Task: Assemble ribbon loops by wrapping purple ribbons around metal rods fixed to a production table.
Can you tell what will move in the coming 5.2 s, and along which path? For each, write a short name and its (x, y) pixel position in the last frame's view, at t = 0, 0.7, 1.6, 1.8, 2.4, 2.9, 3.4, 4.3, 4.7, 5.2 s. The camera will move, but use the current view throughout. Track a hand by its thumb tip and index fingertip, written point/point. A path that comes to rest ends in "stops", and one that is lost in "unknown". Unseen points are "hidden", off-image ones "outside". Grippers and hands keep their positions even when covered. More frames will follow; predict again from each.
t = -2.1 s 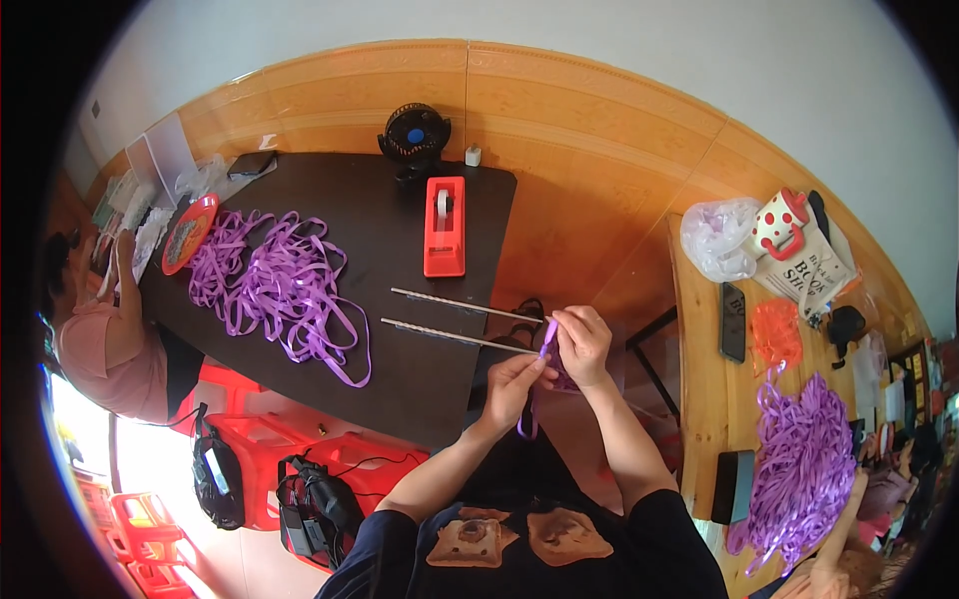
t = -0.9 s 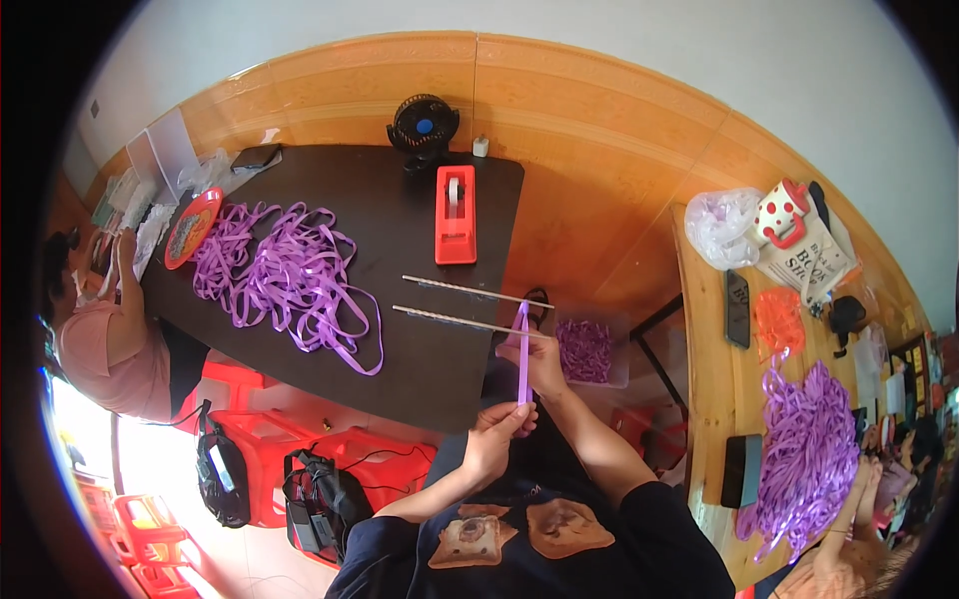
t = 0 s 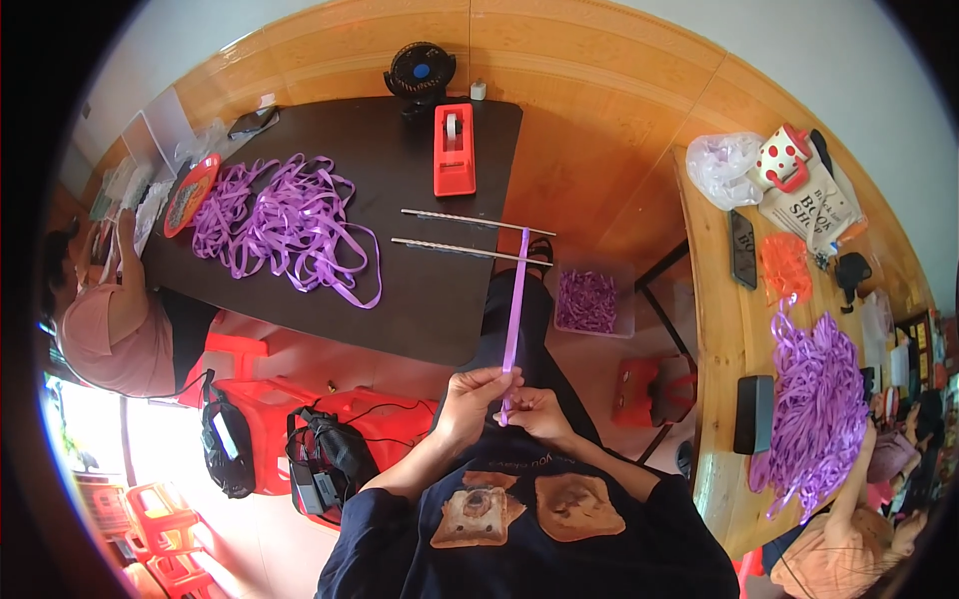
purple ribbon loop: (515, 317) (519, 322) (521, 325) (523, 328) (521, 322) (524, 289) (523, 287) (533, 249) (528, 215) (529, 245)
left hand: (505, 380)/(514, 372) (520, 365)/(522, 365) (526, 286)/(528, 275) (527, 292)/(536, 286) (524, 290)/(536, 286) (521, 294)/(533, 289) (519, 309)/(535, 314) (544, 362)/(559, 314) (533, 308)/(538, 297) (527, 252)/(525, 231)
right hand: (503, 418)/(504, 412) (505, 421)/(506, 417) (513, 428)/(510, 423) (511, 436)/(505, 428) (509, 415)/(523, 409) (556, 362)/(560, 347) (533, 295)/(526, 274) (537, 220)/(534, 222) (528, 206)/(529, 215) (533, 247)/(533, 250)

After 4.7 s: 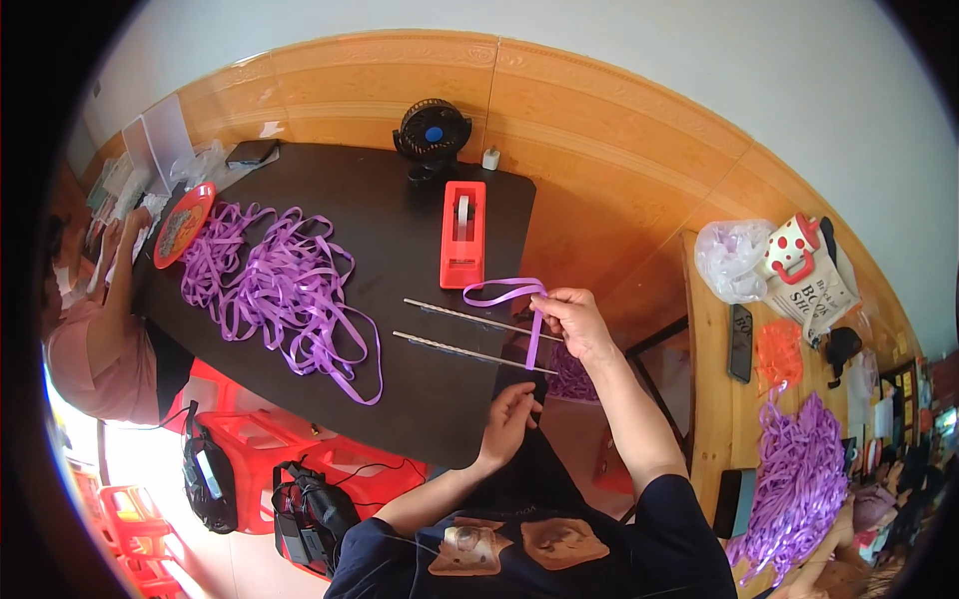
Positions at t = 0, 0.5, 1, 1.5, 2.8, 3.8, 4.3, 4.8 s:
purple ribbon loop: (535, 308) (532, 334) (527, 354) (525, 359) (520, 384) (538, 372) (535, 327) (528, 355)
left hand: (531, 400)/(537, 388) (531, 346)/(530, 324) (532, 358)/(540, 355) (528, 365)/(538, 359) (514, 428)/(520, 427) (520, 440)/(529, 430) (529, 384)/(535, 372) (531, 347)/(534, 332)
right hand: (536, 300)/(536, 309) (535, 332)/(534, 337) (554, 395)/(553, 402) (533, 415)/(537, 405) (551, 420)/(549, 407) (540, 362)/(538, 354) (531, 312)/(535, 321) (532, 344)/(527, 343)

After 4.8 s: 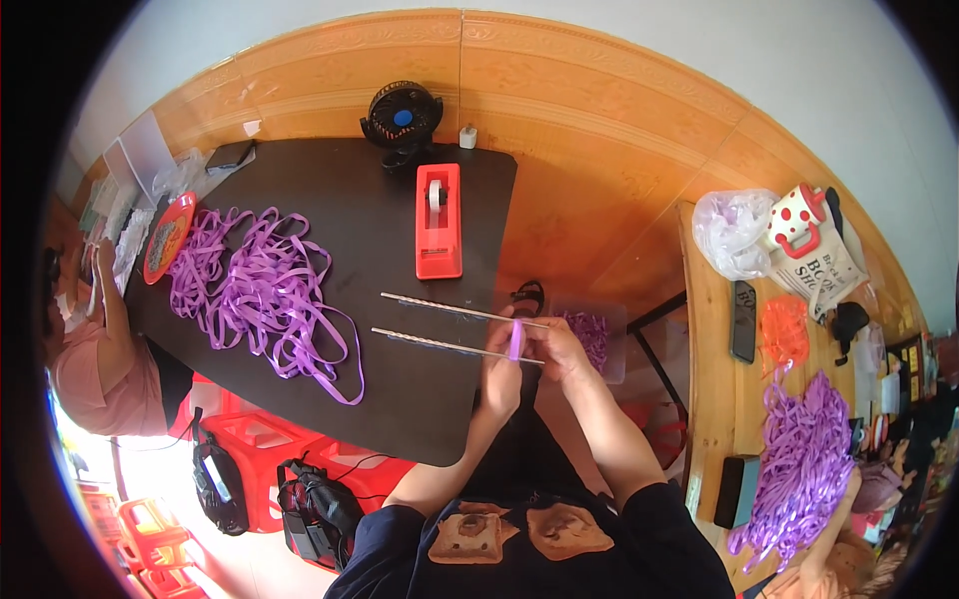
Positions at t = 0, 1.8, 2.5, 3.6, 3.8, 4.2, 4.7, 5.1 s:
piece of clear tape: hidden hidden (444, 222) (481, 266) (519, 330) (520, 334) (516, 336) hidden
left hand: (518, 333)/(521, 317) (477, 338)/(523, 353) (488, 340)/(528, 352) (497, 349)/(528, 350) (492, 351)/(526, 352) (490, 354)/(526, 356) stops
right hand: (522, 328)/(516, 327) (558, 324)/(551, 321) (439, 225)/(440, 230) (487, 282)/(489, 284) (529, 331)/(537, 343) (523, 339)/(533, 347) (516, 339)/(536, 347) (513, 340)/(531, 341)

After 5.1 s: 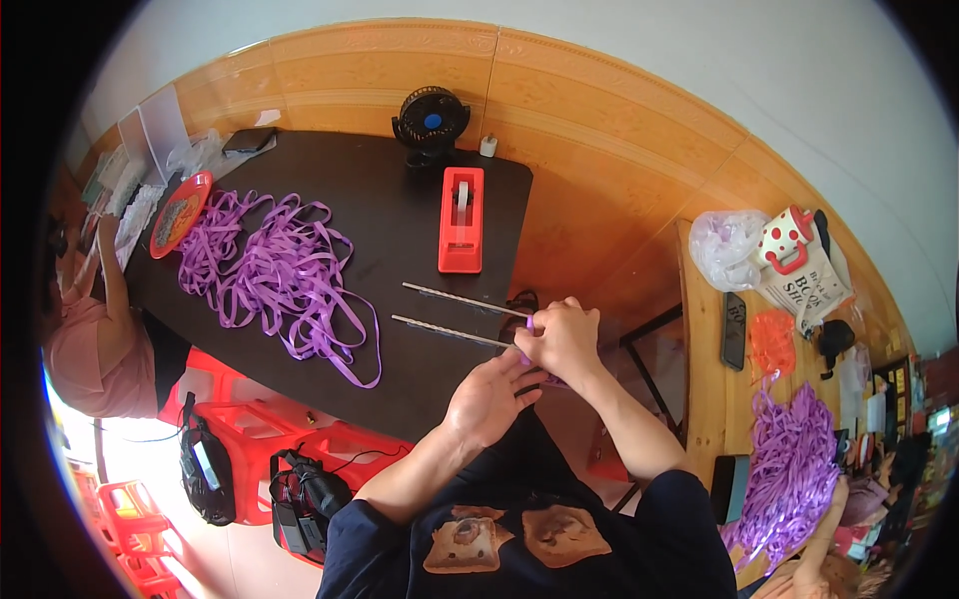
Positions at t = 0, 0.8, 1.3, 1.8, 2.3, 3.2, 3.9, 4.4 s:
right hand: (523, 337)/(539, 339) (536, 337)/(539, 344) (547, 348)/(527, 342) (539, 345)/(527, 344) (544, 345)/(535, 348) (543, 341)/(524, 312) (551, 342)/(539, 318) (532, 327)/(517, 325)

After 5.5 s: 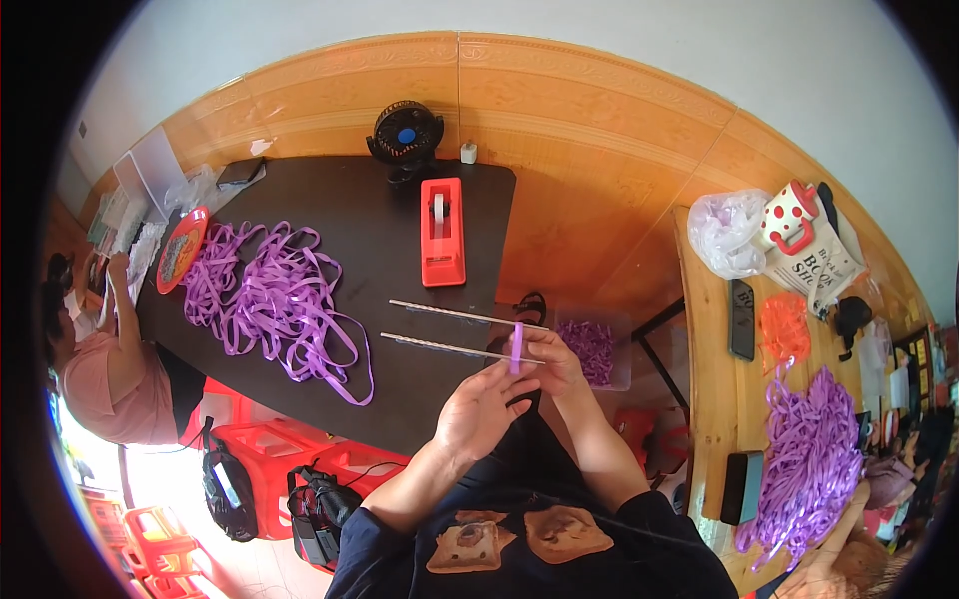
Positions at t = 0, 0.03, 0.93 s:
right hand: (533, 345)/(514, 334) (532, 346)/(514, 335) (508, 342)/(505, 332)

